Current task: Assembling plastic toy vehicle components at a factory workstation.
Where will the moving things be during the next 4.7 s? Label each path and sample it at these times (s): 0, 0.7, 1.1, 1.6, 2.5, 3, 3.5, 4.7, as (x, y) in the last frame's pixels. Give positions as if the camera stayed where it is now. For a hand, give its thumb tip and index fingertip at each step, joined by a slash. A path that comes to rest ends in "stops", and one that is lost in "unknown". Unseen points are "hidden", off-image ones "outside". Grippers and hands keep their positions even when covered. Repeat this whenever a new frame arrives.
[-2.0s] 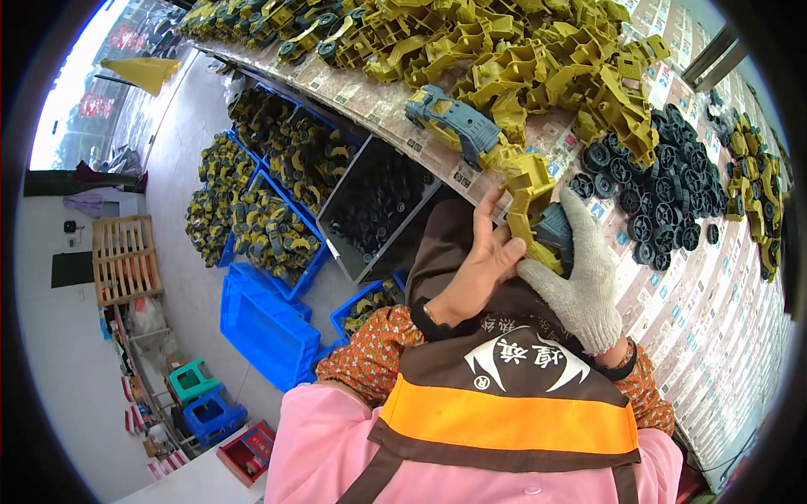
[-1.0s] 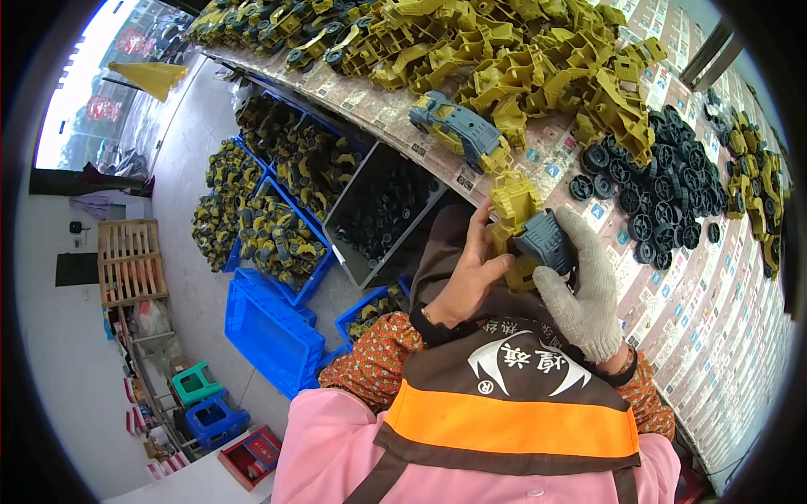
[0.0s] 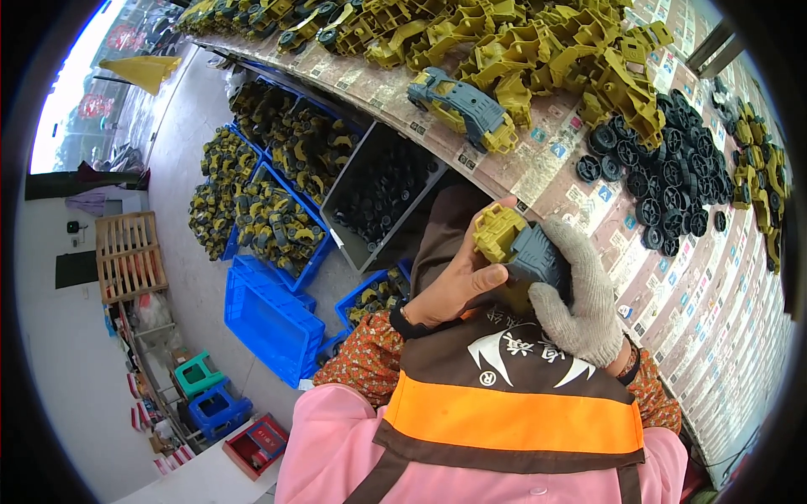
yellow toy car chassis: (504, 244) (502, 253) (503, 258) (504, 261) (505, 259) (505, 256) (509, 253) (512, 257)
blue-gray toy car shell: (537, 258) (534, 274) (533, 278) (532, 284) (529, 284) (528, 283) (530, 276) (541, 247)
left hand: (507, 271)/(503, 199) (497, 283)/(493, 203) (495, 296)/(503, 220) (493, 297)/(506, 222) (493, 282)/(516, 220) (495, 283)/(515, 219) (502, 278)/(519, 218) (485, 188)/(517, 174)
right hand: (540, 289)/(551, 226) (536, 309)/(553, 245) (534, 313)/(549, 251) (530, 320)/(544, 257) (528, 320)/(539, 255) (517, 317)/(537, 252) (525, 311)/(539, 247) (558, 237)/(551, 192)

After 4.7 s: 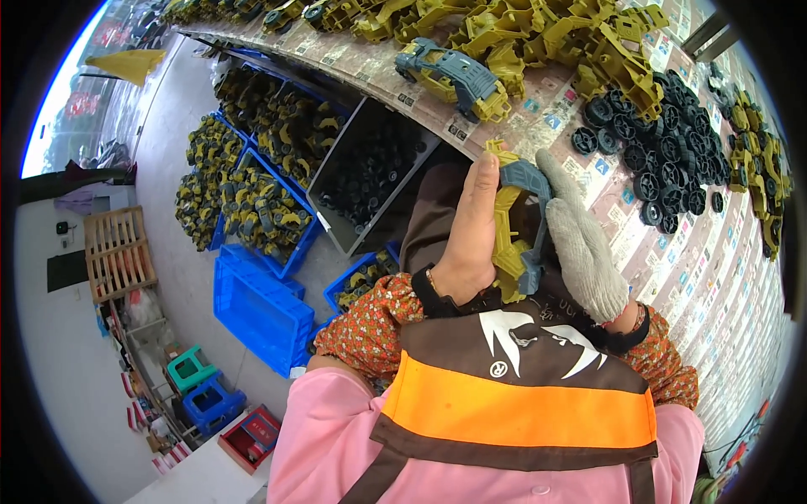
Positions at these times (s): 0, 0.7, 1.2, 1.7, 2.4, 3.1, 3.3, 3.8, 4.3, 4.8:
yellow toy car chassis: (507, 229) (509, 235) (443, 211) (438, 207) (440, 206) (481, 213) (478, 218) (440, 229) (444, 217) (486, 180)
blue-gray toy car shell: (537, 219) (538, 221) (460, 198) (446, 194) (457, 192) (508, 196) (505, 200) (460, 221) (430, 220) (502, 214)
left hand: (477, 158)/(510, 145) (475, 164)/(523, 162) (373, 179)/(411, 124) (355, 180)/(401, 128) (379, 174)/(443, 164) (475, 199)/(453, 144) (470, 209)/(449, 151) (407, 191)/(433, 158) (401, 186)/(420, 145) (436, 208)/(455, 154)
right hand: (556, 207)/(546, 162) (544, 218)/(547, 160) (494, 280)/(526, 215) (494, 275)/(517, 218) (486, 276)/(518, 205) (511, 231)/(532, 163) (510, 234)/(520, 174) (533, 236)/(534, 186) (483, 278)/(489, 202) (503, 259)/(490, 197)

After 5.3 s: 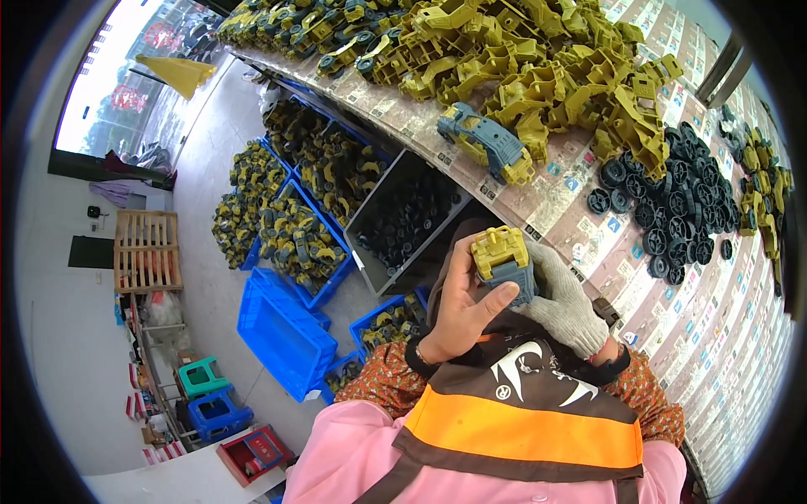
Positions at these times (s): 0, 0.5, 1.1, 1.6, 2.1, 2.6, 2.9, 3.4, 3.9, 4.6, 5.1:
yellow toy car chassis: (499, 253) (499, 241) (487, 278) (492, 290) (472, 275) (462, 269) (477, 272) (499, 280) (494, 282) (509, 297) (501, 314)
blue-gray toy car shell: (512, 280) (518, 264) (513, 270) (518, 280) (495, 258) (484, 251) (507, 266) (512, 308) (510, 308) (533, 317) (527, 327)
left hand: (515, 289)/(493, 231) (515, 299)/(490, 223) (483, 262)/(477, 226) (487, 262)/(488, 236) (460, 243)/(469, 234) (442, 237)/(448, 226) (471, 270)/(466, 223) (495, 325)/(487, 250) (482, 322)/(488, 250) (523, 329)/(519, 257) (529, 331)/(518, 291)
right hand: (516, 306)/(518, 247) (523, 302)/(513, 261) (529, 274)/(519, 248) (517, 283)/(517, 254) (522, 306)/(517, 272) (508, 326)/(500, 289) (537, 307)/(529, 296) (531, 334)/(527, 301) (540, 339)/(541, 300) (529, 342)/(553, 313) (530, 348)/(546, 316)

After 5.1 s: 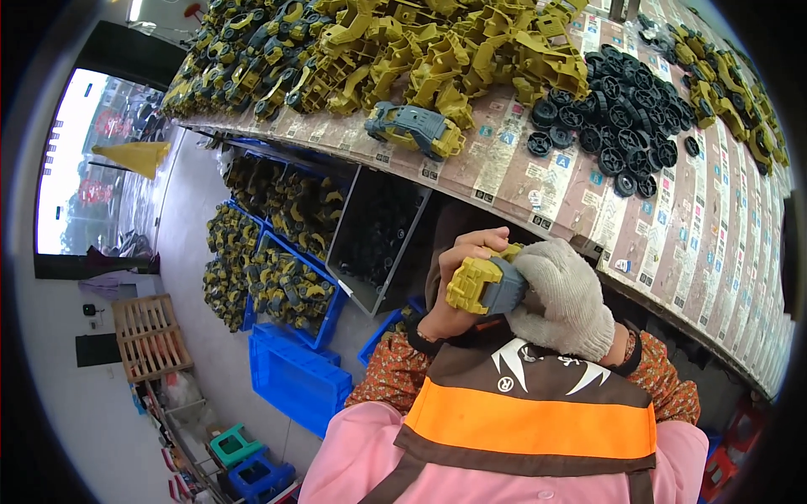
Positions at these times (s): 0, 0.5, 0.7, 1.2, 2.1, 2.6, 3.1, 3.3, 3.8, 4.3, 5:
yellow toy car chassis: (474, 282) (457, 234) (468, 225) (488, 208) (484, 196) (479, 197) (472, 212) (477, 215) (474, 222) (480, 226) (499, 230)
blue-gray toy car shell: (506, 286) (468, 249) (464, 237) (476, 223) (473, 207) (472, 196) (467, 193) (480, 197) (479, 198) (502, 204) (521, 214)
left hand: (513, 293)/(482, 252) (470, 256)/(446, 205) (462, 245)/(439, 184) (478, 232)/(462, 169) (474, 212)/(461, 159) (471, 209)/(444, 161) (444, 201)/(461, 177) (454, 203)/(471, 187) (472, 214)/(450, 191) (494, 218)/(456, 184) (511, 213)/(482, 189)
right hand: (517, 307)/(518, 267) (519, 279)/(515, 219) (526, 281)/(529, 221) (528, 264)/(529, 223) (529, 228)/(517, 225) (523, 231)/(511, 223) (547, 208)/(534, 203) (533, 223)/(534, 181) (521, 257)/(522, 197) (516, 230)/(507, 188) (532, 226)/(515, 212)

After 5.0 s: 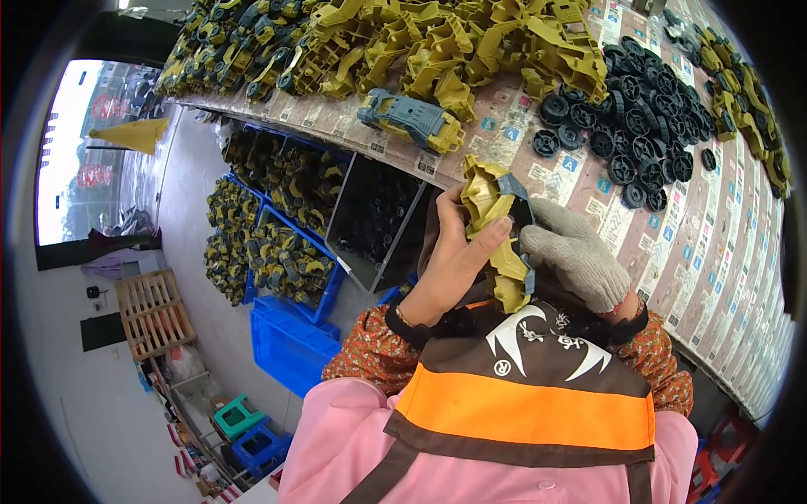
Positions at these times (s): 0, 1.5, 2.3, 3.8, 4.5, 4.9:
yellow toy car chassis: (493, 236) (316, 102) hidden hidden hidden hidden
blue-gray toy car shell: (518, 220) (313, 83) hidden hidden hidden hidden
second yellow toy car chassis: hidden hidden (320, 52) (502, 184) (549, 230) (560, 246)
black toy wheel: hidden hidden hidden hidden (637, 199) (611, 215)
left hand: (506, 222)/(479, 188) (290, 89)/(308, 81) (290, 33)/(297, 27) (487, 178)/(532, 148) (567, 214)/(571, 200) (581, 227)/(576, 206)
right hand: (527, 237)/(512, 215) (582, 225)/(574, 208) (574, 227)/(572, 207) (658, 208)/(655, 189) (641, 216)/(646, 200) (611, 224)/(616, 208)

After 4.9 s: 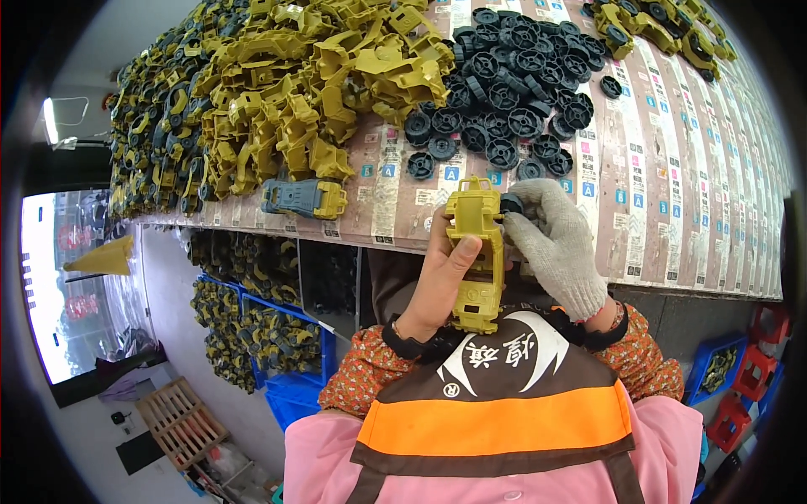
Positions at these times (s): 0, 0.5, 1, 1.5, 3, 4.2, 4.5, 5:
second yellow toy car chassis: (477, 255) (477, 253) (486, 260) (456, 249) (448, 229) (436, 247) (440, 250) (450, 249)
black toy wheel: (511, 205) (502, 214) (516, 224) (468, 200) hidden hidden hidden hidden
black toy wheel: (531, 171) (531, 171) (531, 171) (527, 174) (498, 273) hidden hidden hidden
black toy wheel: hidden hidden hidden hidden (499, 153) (499, 153) (498, 155) (529, 205)
left hand: (474, 237)/(475, 212) (490, 245)/(466, 203) (501, 257)/(482, 215) (428, 214)/(473, 227) (469, 233)/(403, 195) (418, 221)/(433, 206) (423, 225)/(428, 206) (418, 219)/(445, 210)
right hand: (513, 215)/(514, 196) (510, 235)/(508, 210) (521, 235)/(512, 221) (532, 184)/(528, 156) (504, 288)/(484, 244) (511, 165)/(516, 147) (509, 150)/(513, 133) (540, 215)/(536, 190)

